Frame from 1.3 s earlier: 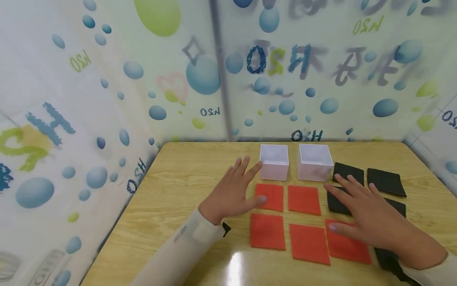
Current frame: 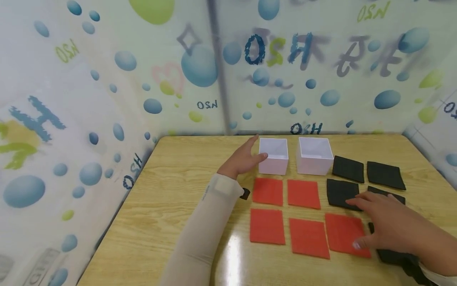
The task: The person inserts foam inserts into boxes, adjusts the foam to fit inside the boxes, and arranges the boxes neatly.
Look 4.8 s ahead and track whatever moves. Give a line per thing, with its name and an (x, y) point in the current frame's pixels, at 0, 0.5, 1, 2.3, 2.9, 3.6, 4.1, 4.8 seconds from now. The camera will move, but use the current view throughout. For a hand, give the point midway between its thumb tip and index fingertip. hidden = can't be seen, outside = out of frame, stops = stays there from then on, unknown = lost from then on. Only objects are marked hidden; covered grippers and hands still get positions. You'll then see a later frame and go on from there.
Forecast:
red foam square: (347, 234) (347, 234) (347, 234) (346, 234) (346, 232) (342, 221) (338, 206) (332, 195)
right hand: (345, 223) (348, 230) (349, 231) (349, 239) (348, 236) (344, 221) (341, 207) (337, 195)

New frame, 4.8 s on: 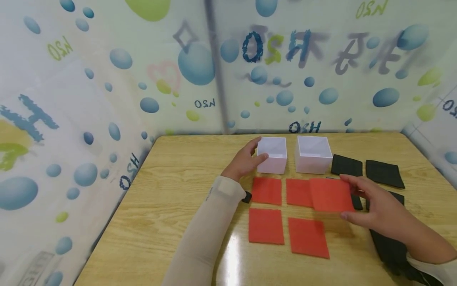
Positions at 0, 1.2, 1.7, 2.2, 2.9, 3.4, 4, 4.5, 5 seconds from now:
red foam square: (331, 195) (297, 163) (284, 151) (278, 144) (273, 144) (272, 145) stops
right hand: (336, 194) (302, 161) (288, 150) (281, 144) (275, 145) (273, 146) (274, 148) (273, 152) (267, 164)

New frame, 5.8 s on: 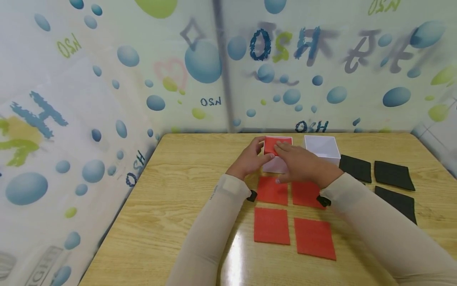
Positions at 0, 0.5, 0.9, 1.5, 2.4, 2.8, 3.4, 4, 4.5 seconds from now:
right hand: (272, 164) (270, 165) (269, 164) (268, 164) (267, 165) (267, 166) (267, 165) (267, 161) (281, 164)

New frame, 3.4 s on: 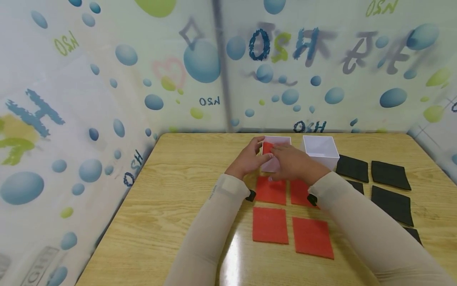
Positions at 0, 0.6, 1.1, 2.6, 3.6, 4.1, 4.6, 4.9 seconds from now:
right hand: (265, 164) (266, 161) (280, 164) (320, 221) (316, 238) stops

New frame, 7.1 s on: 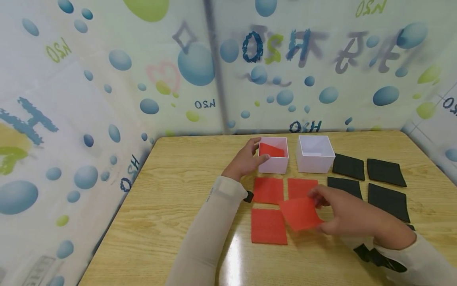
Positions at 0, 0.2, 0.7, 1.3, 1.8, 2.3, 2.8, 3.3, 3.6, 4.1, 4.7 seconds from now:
red foam square: (301, 214) (300, 209) (300, 197) (300, 182) (293, 162) (281, 146) (278, 142) (275, 144) stops
right hand: (307, 214) (306, 209) (304, 195) (307, 183) (300, 163) (287, 147) (282, 143) (279, 144) (278, 144) (275, 145) (276, 148)

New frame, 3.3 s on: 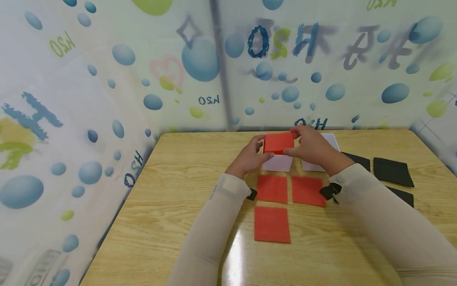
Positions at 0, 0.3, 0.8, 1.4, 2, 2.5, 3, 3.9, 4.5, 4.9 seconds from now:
red foam square: (279, 141) (278, 142) (277, 143) (277, 144) (277, 145) (276, 145) (274, 144) (268, 146) stops
right hand: (284, 142) (282, 142) (280, 143) (280, 146) (276, 164) (273, 164) (270, 163) (266, 163) (265, 160) (266, 156)

